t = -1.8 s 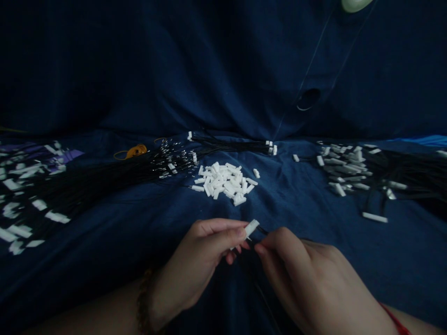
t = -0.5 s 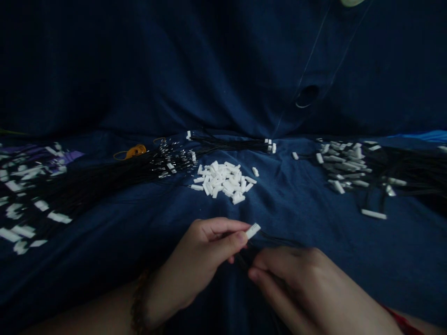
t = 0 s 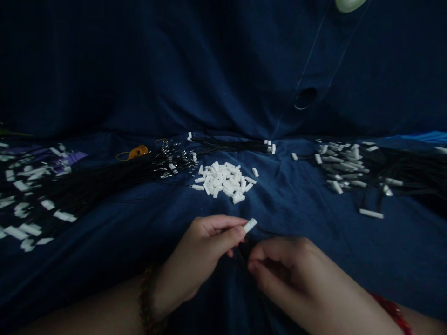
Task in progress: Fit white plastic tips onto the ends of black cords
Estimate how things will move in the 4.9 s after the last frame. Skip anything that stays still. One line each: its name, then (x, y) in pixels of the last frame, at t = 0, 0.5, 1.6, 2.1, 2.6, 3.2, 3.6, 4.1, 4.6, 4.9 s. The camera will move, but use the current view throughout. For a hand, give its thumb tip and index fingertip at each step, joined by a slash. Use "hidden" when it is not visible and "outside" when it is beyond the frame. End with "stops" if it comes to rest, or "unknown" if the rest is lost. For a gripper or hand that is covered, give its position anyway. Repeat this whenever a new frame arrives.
black cord bundle with white plastic tips: (251, 234) (248, 234) (248, 231) (247, 228) (244, 228) (244, 229) (246, 230) (247, 230) (250, 231) (254, 237)
left hand: (246, 229)/(253, 222) (246, 230)/(253, 226) (238, 222)/(244, 224) (241, 224)/(246, 227) (239, 224)/(245, 225) (239, 223)/(247, 221) (244, 225)/(252, 223) (245, 226)/(252, 223) (242, 223)/(248, 223) (247, 232)/(252, 228)

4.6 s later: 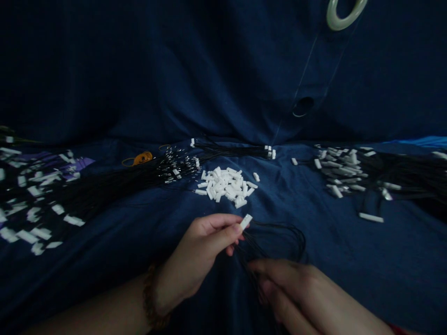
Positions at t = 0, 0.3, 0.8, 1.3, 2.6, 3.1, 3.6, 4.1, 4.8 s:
left hand: (245, 227)/(250, 226) (250, 236)/(255, 231) (250, 236)/(254, 234) (249, 235)/(255, 232) (242, 226)/(249, 229) (251, 234)/(257, 238) (251, 235)/(258, 238) stops
right hand: (274, 280)/(246, 279) (259, 278)/(253, 300) (261, 268)/(259, 290) (253, 273)/(248, 287) (332, 243)/(298, 224) (273, 260)/(267, 260) (272, 260)/(270, 269) (274, 257)/(274, 269) (271, 258)/(271, 272)

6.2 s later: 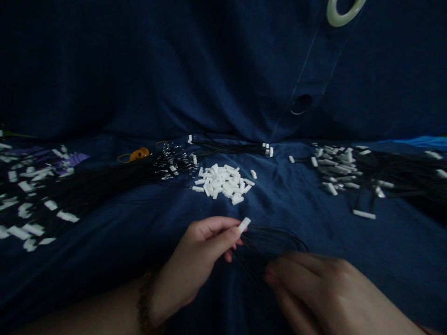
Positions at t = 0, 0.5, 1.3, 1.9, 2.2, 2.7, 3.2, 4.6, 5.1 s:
black cord bundle with white plastic tips: (251, 237) (249, 230) (247, 235) (247, 235) (248, 235) (248, 235) (249, 237) (246, 224) (248, 234)
left hand: (242, 228)/(248, 229) (239, 224)/(245, 226) (243, 230)/(252, 230) (244, 231)/(253, 231) (245, 230)/(252, 230) (245, 230)/(253, 229) (246, 231)/(253, 229) (234, 215)/(239, 217) (242, 227)/(245, 225)

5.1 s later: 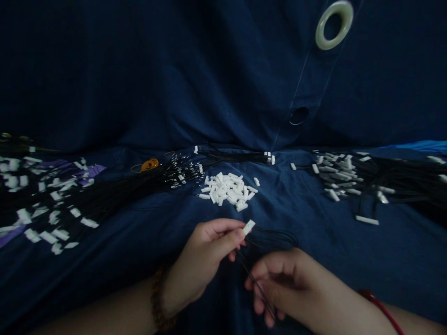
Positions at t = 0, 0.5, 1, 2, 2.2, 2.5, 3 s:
black cord bundle with white plastic tips: (253, 238) (248, 228) (250, 231) (253, 240) stops
left hand: (247, 231)/(250, 230) (236, 219)/(241, 221) (239, 226)/(245, 228) (250, 236)/(257, 239) stops
right hand: (251, 279)/(247, 294) (354, 202)/(332, 220) unknown

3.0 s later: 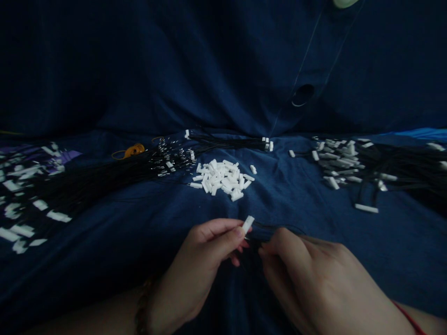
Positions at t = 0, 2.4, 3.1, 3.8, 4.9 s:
left hand: (249, 230)/(255, 230) (237, 223)/(242, 225) (247, 231)/(256, 235) (248, 234)/(256, 235) (233, 213)/(238, 217)
right hand: (278, 252)/(274, 268) (287, 279)/(285, 297) (262, 258)/(265, 271) (266, 260)/(264, 273) unknown

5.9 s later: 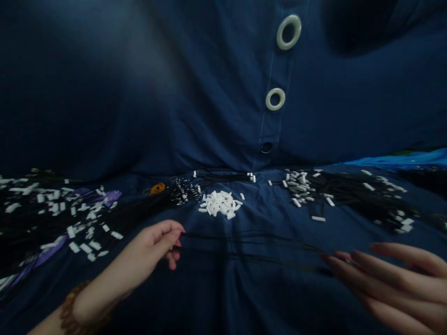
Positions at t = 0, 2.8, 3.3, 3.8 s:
right hand: (374, 305)/(343, 297) (332, 191)/(334, 178) (315, 185)/(315, 173) (306, 180)/(304, 175)

